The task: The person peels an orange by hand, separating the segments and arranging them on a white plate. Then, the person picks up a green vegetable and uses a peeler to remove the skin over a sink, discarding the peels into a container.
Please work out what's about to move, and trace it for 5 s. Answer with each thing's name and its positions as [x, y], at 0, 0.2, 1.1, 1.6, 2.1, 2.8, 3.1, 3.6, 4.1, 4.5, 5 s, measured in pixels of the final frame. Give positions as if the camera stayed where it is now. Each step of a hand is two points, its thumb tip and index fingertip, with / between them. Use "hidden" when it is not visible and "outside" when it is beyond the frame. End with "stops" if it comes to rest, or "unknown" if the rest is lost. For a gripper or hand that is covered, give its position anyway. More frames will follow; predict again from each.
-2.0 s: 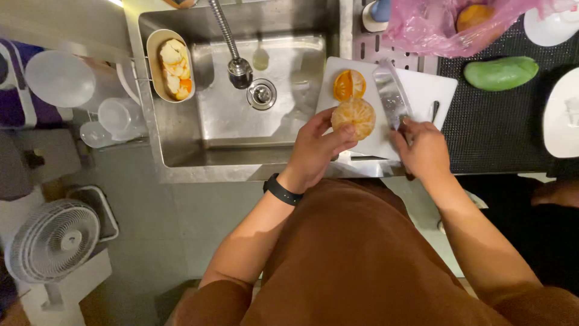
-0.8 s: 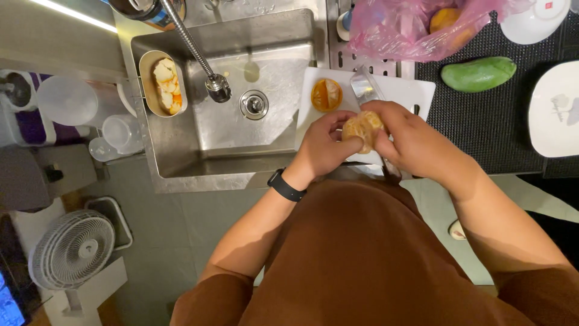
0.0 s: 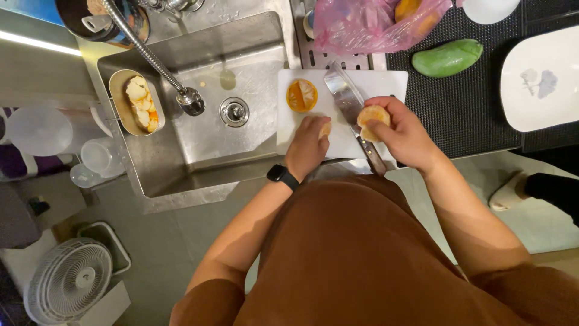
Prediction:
white square plate: [543, 81] [543, 81] [543, 81] [543, 81] [543, 81] [525, 87] [515, 91] [415, 125] [429, 118] stops
peeled orange piece: [373, 121] [368, 127] [333, 136] [337, 131] [320, 144] [344, 139] [346, 140] [343, 145] [356, 144] [369, 148] [365, 154]
peeled orange piece: [324, 129] [323, 129] [303, 126] stops
orange segment: hidden hidden hidden hidden [517, 79] [569, 62] [556, 70] [443, 123] [452, 119] [449, 125] [449, 125]
left hand: [326, 136]/[329, 117] [327, 139]/[323, 120] [332, 149]/[321, 116] [332, 139]/[320, 109] [313, 138]/[319, 128] [342, 132]/[346, 124] [343, 132]/[347, 124] [341, 141]/[344, 131] [351, 156]/[347, 130] [370, 160]/[372, 131] [359, 161]/[365, 136]
right hand: [373, 123]/[368, 101] [365, 129]/[362, 104] [343, 138]/[339, 123] [348, 137]/[351, 130] [507, 79]/[523, 72] [576, 62]/outside [555, 66]/[564, 66] [445, 126]/[457, 121] [446, 129]/[460, 116] [371, 159]/[383, 135] [361, 154]/[378, 145]

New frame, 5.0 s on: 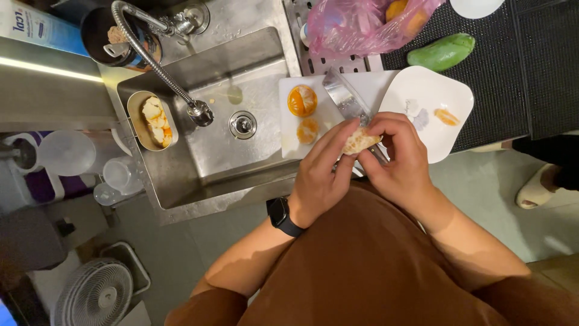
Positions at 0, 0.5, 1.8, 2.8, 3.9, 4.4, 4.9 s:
peeled orange piece: [360, 141] [355, 133] [336, 130] [344, 145] [360, 145] [342, 133] [358, 136]
orange segment: hidden hidden [397, 133] [449, 106] stops
orange segment: hidden hidden hidden hidden hidden [398, 136] [435, 127]
left hand: [355, 148]/[357, 123] [348, 138]/[344, 113] [349, 134]/[346, 115] [345, 146]/[346, 130] [362, 151]/[362, 126] [352, 137]/[346, 116] [360, 144]/[355, 122]
right hand: [358, 143]/[373, 133] [357, 138]/[374, 128] [380, 138]/[393, 127] [458, 115]/[459, 101] [364, 153]/[368, 137] [398, 140]/[406, 124] [440, 136]/[445, 128]

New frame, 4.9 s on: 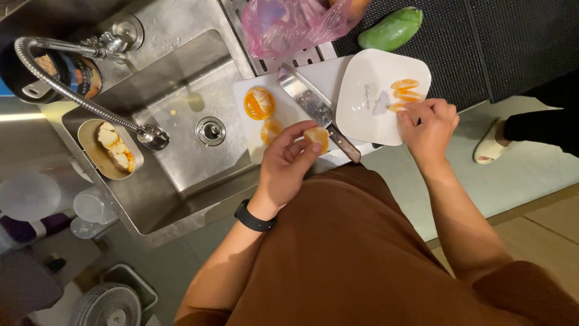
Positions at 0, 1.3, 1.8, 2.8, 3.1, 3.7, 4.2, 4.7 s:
peeled orange piece: [317, 139] [322, 152] [306, 151] [324, 151] [334, 156] [393, 125] [389, 123] [389, 123]
peeled orange piece: [271, 132] [271, 132] [271, 132] [271, 132] [271, 132] [275, 133] [270, 146] [249, 160]
orange segment: hidden hidden [334, 144] [396, 115] stops
left hand: [320, 146]/[312, 123] [319, 162]/[312, 141] [319, 155]/[301, 147] [327, 156]/[322, 146] [334, 163]/[332, 149] [286, 142]/[267, 127] [288, 157]/[262, 131] [252, 168]/[234, 139]
right hand: [405, 115]/[408, 107] [321, 156]/[322, 143] [326, 148]/[329, 137] [384, 132]/[392, 122] [341, 159]/[340, 149] [386, 132]/[402, 117] [281, 146]/[278, 126] [267, 158]/[271, 144]

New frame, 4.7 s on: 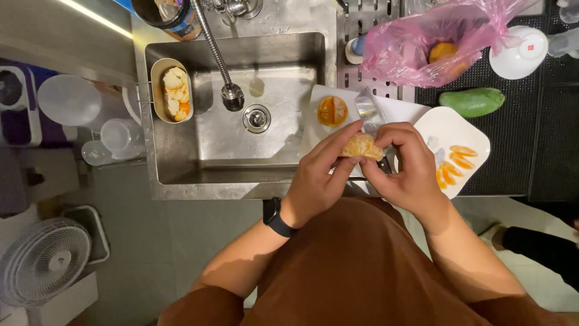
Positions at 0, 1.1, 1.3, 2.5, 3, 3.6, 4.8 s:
peeled orange piece: [361, 147] [360, 150] [365, 150] [389, 159] [367, 146] [380, 156] [403, 172]
orange segment: hidden hidden hidden hidden [402, 168] [424, 180] [428, 178]
left hand: [357, 156]/[357, 124] [363, 155]/[357, 136] [367, 155]/[361, 137] [378, 166]/[380, 146] [367, 154]/[365, 136] [375, 161]/[374, 142] [393, 180]/[396, 152]
right hand: [364, 154]/[379, 143] [471, 140]/[472, 131] [478, 146]/[475, 136] [392, 168]/[400, 148] [393, 169]/[404, 160] [425, 184]/[435, 186] [404, 184]/[414, 159]

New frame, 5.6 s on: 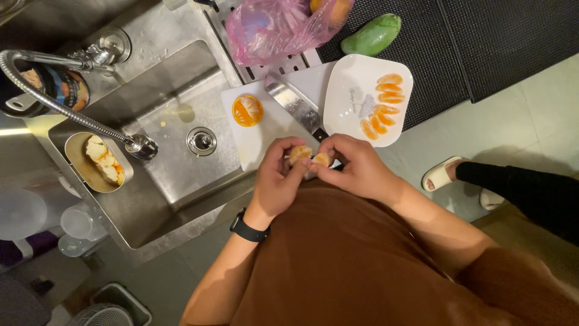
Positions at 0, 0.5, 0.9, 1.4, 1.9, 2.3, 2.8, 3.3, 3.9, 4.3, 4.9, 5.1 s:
peeled orange piece: [300, 154] [291, 147] [313, 146] hidden hidden hidden hidden hidden hidden hidden [410, 112] [410, 112]
orange segment: [320, 159] [375, 70] [378, 73] [382, 72] [382, 72] [382, 72] [392, 59] [417, 44] stops
left hand: [304, 158]/[299, 140] [297, 151]/[291, 141] [314, 148]/[312, 144] [349, 128]/[349, 131] [380, 142]/[360, 127] [376, 142]/[362, 124] [366, 135]/[360, 120] [370, 135]/[365, 122] [365, 141]/[362, 117] [369, 140]/[365, 118] [326, 114]/[316, 89] [328, 118]/[327, 110]
right hand: [314, 168]/[320, 156] [385, 74]/[381, 72] [389, 74]/[379, 67] [416, 84]/[414, 72] [414, 103]/[416, 100] [404, 73]/[401, 60] [381, 75]/[384, 58] [401, 78]/[396, 73] [406, 100]/[406, 100] [393, 128]/[400, 119] [398, 117]/[394, 115] [401, 116]/[396, 113]

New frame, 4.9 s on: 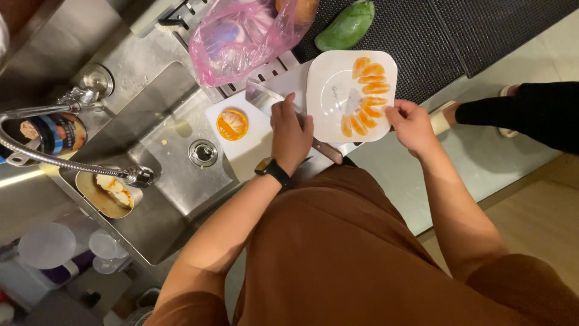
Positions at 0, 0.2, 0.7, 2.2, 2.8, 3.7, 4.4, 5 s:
white square plate: [351, 96] [354, 97] [388, 75] [390, 65] stops
orange segment: [360, 67] [360, 67] [360, 67] [377, 13] outside outside outside outside
left hand: [308, 119]/[293, 95] [313, 120]/[311, 112] [346, 132]/[346, 115] [337, 101]/[335, 80] [365, 48]/[382, 18] [369, 42]/[377, 21] [374, 35]/[376, 32] [374, 34]/[378, 31]
right hand: [387, 108]/[383, 105] [390, 105]/[385, 103] [436, 65]/[424, 67] [386, 39]/[375, 26] [386, 49]/[382, 14] [394, 45]/[383, 25] [395, 46]/[393, 14] [393, 37]/[392, 11]

